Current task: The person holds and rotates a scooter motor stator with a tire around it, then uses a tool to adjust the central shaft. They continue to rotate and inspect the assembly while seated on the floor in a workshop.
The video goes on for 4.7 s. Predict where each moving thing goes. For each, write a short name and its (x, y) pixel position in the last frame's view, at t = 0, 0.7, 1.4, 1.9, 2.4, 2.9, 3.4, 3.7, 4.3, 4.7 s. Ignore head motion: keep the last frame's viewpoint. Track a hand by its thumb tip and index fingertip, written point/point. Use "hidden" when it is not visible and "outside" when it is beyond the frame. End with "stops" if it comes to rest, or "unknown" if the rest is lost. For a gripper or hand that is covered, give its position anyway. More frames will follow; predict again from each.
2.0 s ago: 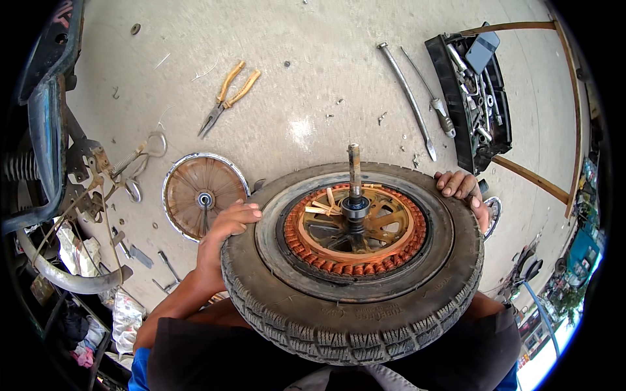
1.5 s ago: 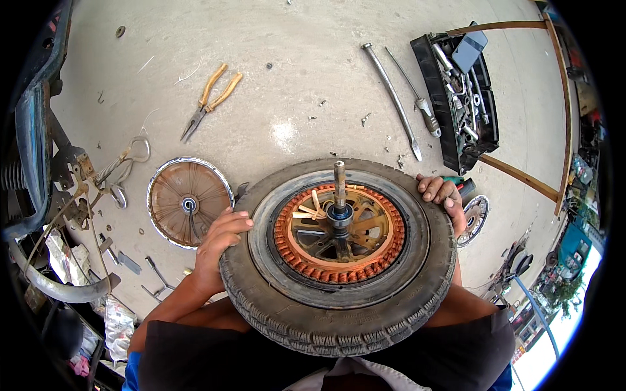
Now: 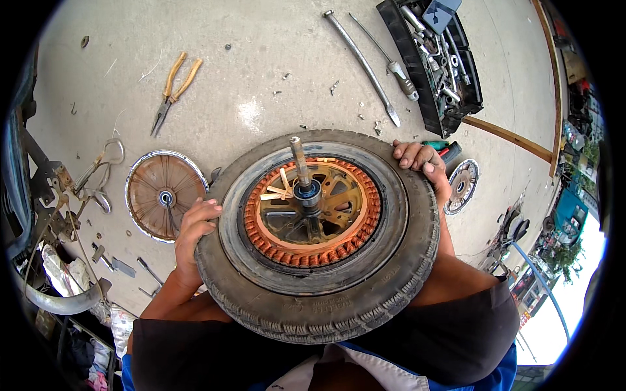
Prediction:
left hand: (232, 240)/(211, 226) (237, 244)/(214, 225) (240, 247)/(219, 224) (242, 249)/(219, 226) (237, 242)/(218, 225) (243, 248)/(219, 224) (242, 247)/(219, 223) (240, 246)/(217, 221) (240, 247)/(213, 218) (239, 247)/(210, 211)
right hand: (429, 168)/(419, 170) (430, 169)/(420, 169) (431, 168)/(421, 167) (429, 167)/(420, 168) (428, 167)/(421, 169) (427, 166)/(419, 169) (427, 165)/(420, 169) (426, 162)/(420, 166) (427, 157)/(421, 162) (428, 149)/(420, 155)

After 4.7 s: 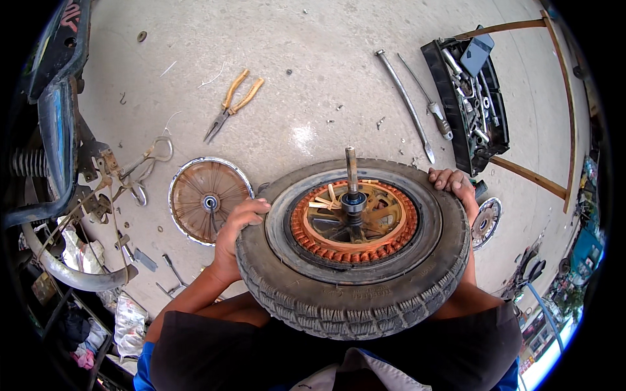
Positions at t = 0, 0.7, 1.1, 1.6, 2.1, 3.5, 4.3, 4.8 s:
scooter wheel with tire and copper motor stator: (353, 235) (353, 216) (352, 217) (353, 218) (353, 219) (355, 216) (358, 226) (356, 228)
left hand: (280, 257)/(260, 220) (276, 238)/(255, 191) (276, 241)/(254, 192) (278, 245)/(255, 195) (278, 245)/(255, 197) (280, 244)/(258, 194) (283, 250)/(270, 207) (285, 251)/(269, 207)
right hand: (458, 184)/(451, 190) (460, 162)/(451, 167) (458, 163)/(450, 169) (459, 166)/(451, 169) (460, 168)/(452, 171) (460, 166)/(452, 169) (418, 177)/(411, 153) (367, 207)/(370, 173)

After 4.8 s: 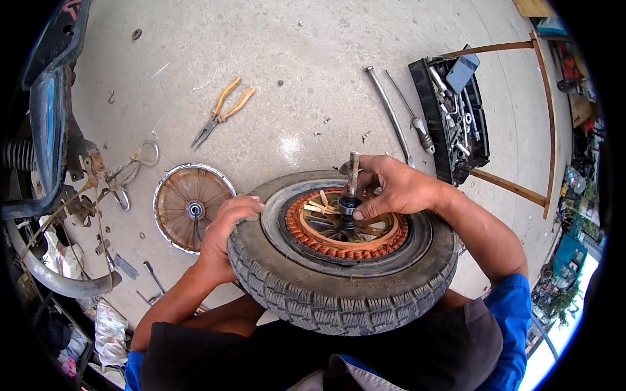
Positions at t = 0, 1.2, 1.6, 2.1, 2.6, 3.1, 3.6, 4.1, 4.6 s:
right hand: (355, 218)/(357, 185) (357, 216)/(355, 181) (357, 217)/(360, 182) (355, 216)/(360, 182) (353, 216)/(362, 184) (356, 213)/(355, 181) (351, 216)/(358, 183) (349, 214)/(356, 177) (420, 156)/(420, 141)

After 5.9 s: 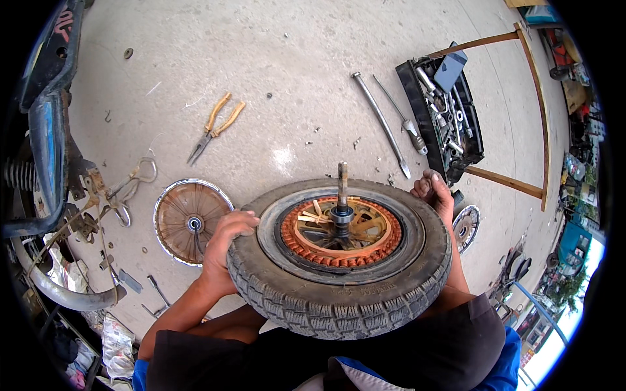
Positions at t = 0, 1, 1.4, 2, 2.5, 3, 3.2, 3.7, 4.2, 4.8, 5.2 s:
scooter wheel with tire and copper motor stator: (340, 244) (339, 246) (339, 246) (339, 245) (340, 245) (338, 242) (335, 236) (317, 180) (309, 187) (310, 197) (312, 191)
left hand: (273, 271)/(253, 231) (272, 271)/(248, 229) (271, 270)/(248, 230) (272, 270)/(249, 230) (273, 271)/(251, 231) (270, 267)/(249, 229) (264, 261)/(242, 221) (234, 197)/(215, 168) (226, 213)/(208, 178) (210, 203)/(212, 186) (213, 207)/(203, 186)
right hand: (436, 175)/(424, 174) (435, 176)/(423, 172) (435, 176)/(424, 172) (435, 176)/(424, 171) (436, 180)/(423, 174) (432, 185)/(421, 195) (436, 180)/(423, 188) (432, 124)/(421, 132) (407, 132)/(388, 135) (405, 175)/(383, 152) (418, 185)/(395, 143)

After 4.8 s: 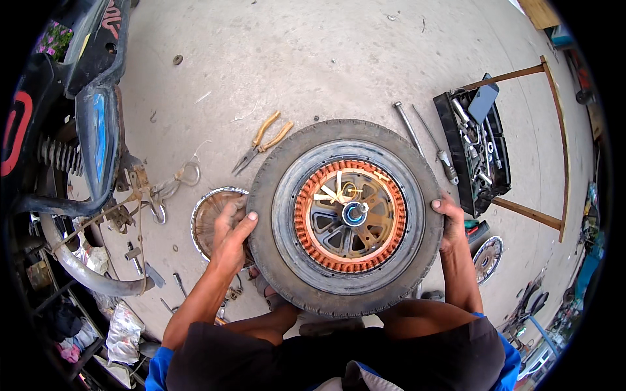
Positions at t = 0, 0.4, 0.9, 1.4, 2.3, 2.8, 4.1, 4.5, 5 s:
left hand: (255, 213)/(256, 197) (259, 217)/(248, 196) (261, 224)/(248, 199) (261, 226)/(246, 197) (261, 231)/(247, 207) (265, 229)/(250, 205) (270, 224)/(257, 200) (272, 223)/(260, 200) (265, 222)/(257, 195)
right hand: (436, 204)/(418, 181) (447, 214)/(429, 172) (451, 220)/(435, 172) (451, 225)/(436, 174) (451, 230)/(436, 175) (453, 226)/(438, 174) (450, 216)/(434, 180) (450, 217)/(434, 181) (446, 214)/(431, 180)

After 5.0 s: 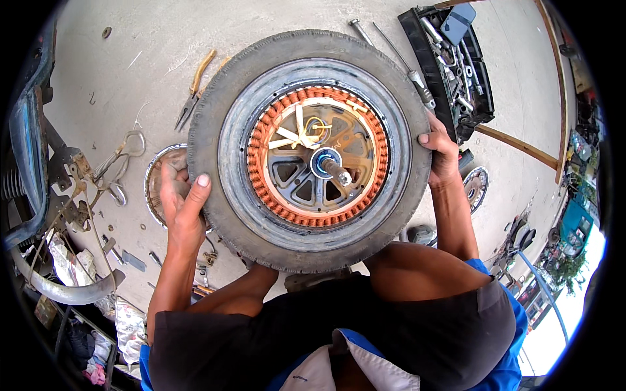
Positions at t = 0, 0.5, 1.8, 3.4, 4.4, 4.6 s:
scooter wheel with tire and copper motor stator: (314, 153) (315, 155) (317, 153) (311, 176) (307, 172) (307, 172)
left hand: (205, 177)/(196, 149) (202, 180)/(191, 152) (200, 177)/(191, 150) (209, 172)/(203, 161) stops
right hand: (426, 140)/(402, 102) (425, 148)/(405, 98) (430, 155)/(413, 98) (393, 157)/(375, 136) (383, 153)/(369, 133) (383, 152)/(368, 131)

